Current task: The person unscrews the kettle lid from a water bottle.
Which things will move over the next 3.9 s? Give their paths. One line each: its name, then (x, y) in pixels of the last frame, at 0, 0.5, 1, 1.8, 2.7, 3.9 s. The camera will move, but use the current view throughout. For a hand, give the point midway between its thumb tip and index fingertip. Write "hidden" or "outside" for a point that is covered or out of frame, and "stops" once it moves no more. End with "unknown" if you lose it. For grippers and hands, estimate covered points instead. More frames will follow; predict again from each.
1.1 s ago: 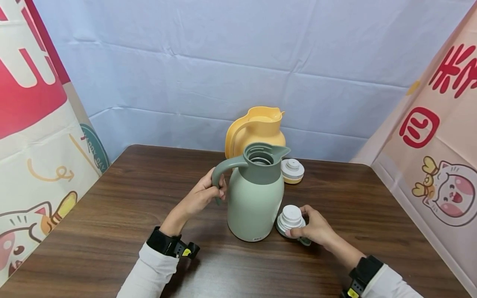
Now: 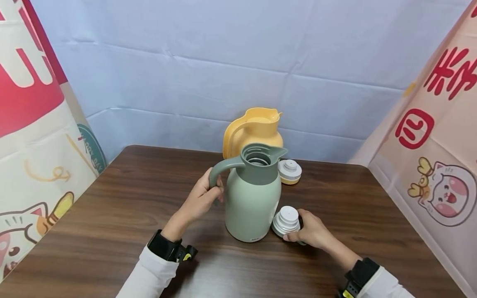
green thermos jug: (252, 195) (243, 193) (220, 185) (191, 175) (181, 164) (172, 157)
white and green jug lid: (287, 222) (278, 217) (257, 209) (231, 199) (218, 182) (210, 176)
left hand: (226, 185) (214, 180) (190, 175) (160, 163) (148, 154) (140, 150)
right hand: (296, 224) (286, 218) (264, 212) (241, 203) (227, 192) (221, 185)

